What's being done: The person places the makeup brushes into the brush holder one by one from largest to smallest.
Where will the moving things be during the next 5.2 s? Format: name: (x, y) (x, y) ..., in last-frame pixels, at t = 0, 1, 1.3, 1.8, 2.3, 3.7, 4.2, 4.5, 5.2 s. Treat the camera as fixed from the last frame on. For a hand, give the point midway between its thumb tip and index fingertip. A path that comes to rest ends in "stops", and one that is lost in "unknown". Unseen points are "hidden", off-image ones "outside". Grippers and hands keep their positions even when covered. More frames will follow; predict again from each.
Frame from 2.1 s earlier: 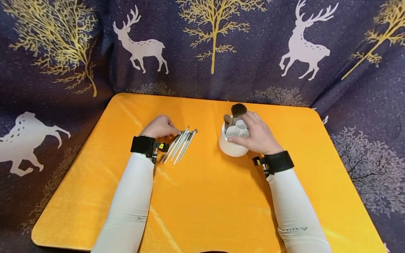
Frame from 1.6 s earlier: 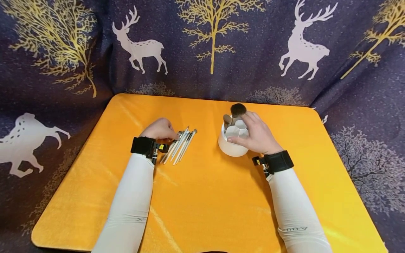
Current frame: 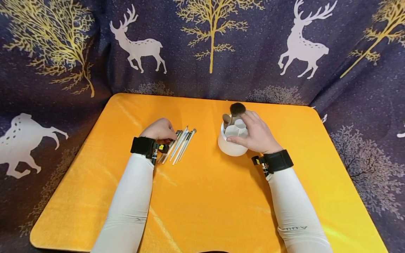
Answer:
flat dark-bristled makeup brush: (171, 143) (171, 141) (172, 139) (173, 136) (176, 130) (183, 122) (186, 119) (188, 119) (191, 118)
left hand: (171, 138) (172, 135) (172, 133) (176, 130) (178, 122) (183, 113) (185, 111) (188, 111) (191, 111)

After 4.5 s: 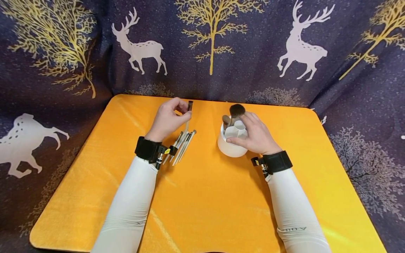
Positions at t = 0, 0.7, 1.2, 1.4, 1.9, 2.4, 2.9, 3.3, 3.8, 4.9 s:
flat dark-bristled makeup brush: (188, 119) (191, 119) (191, 119) (192, 119) (193, 119) (197, 119) (206, 116) (213, 113) (218, 114) (225, 127)
left hand: (188, 111) (191, 112) (191, 113) (192, 113) (193, 113) (197, 114) (205, 110) (211, 107) (215, 106) (225, 115)

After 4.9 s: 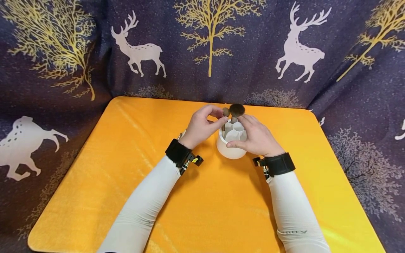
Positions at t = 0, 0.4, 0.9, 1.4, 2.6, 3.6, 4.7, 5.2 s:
left hand: (224, 117) (217, 112) (203, 109) (195, 107) (182, 116) (178, 135) (173, 143) (172, 144)

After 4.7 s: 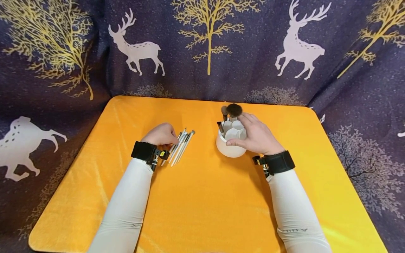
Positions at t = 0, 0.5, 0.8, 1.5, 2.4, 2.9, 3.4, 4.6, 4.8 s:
slim white eyeshadow brush: (172, 148) (171, 148) (171, 147) (172, 142) (174, 132) (177, 127) (180, 121) (185, 115) (186, 114)
left hand: (172, 142) (172, 143) (171, 141) (172, 139) (176, 126) (177, 120) (177, 115) (181, 108) (181, 107)

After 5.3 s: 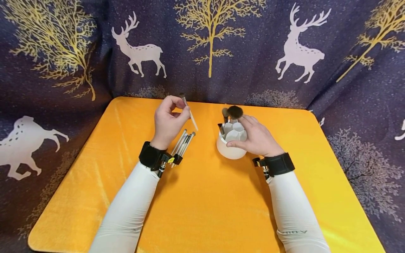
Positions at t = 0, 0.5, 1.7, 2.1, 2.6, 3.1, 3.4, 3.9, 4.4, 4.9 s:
slim white eyeshadow brush: (190, 112) (195, 111) (204, 108) (208, 108) (213, 109) (219, 113) (222, 116) (229, 125) (226, 129) (226, 129)
left hand: (185, 107) (188, 106) (198, 103) (201, 103) (207, 104) (214, 107) (219, 109) (229, 117) (218, 113) (206, 111)

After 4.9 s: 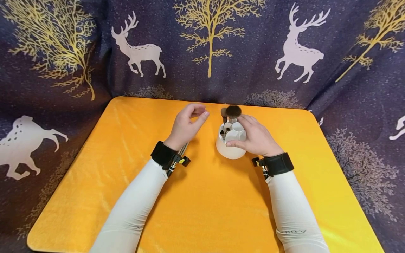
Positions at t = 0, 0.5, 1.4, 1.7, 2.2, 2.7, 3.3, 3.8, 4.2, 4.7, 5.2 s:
left hand: (206, 111) (196, 110) (185, 112) (183, 116) (184, 122) (181, 136) (179, 139) (178, 140) stops

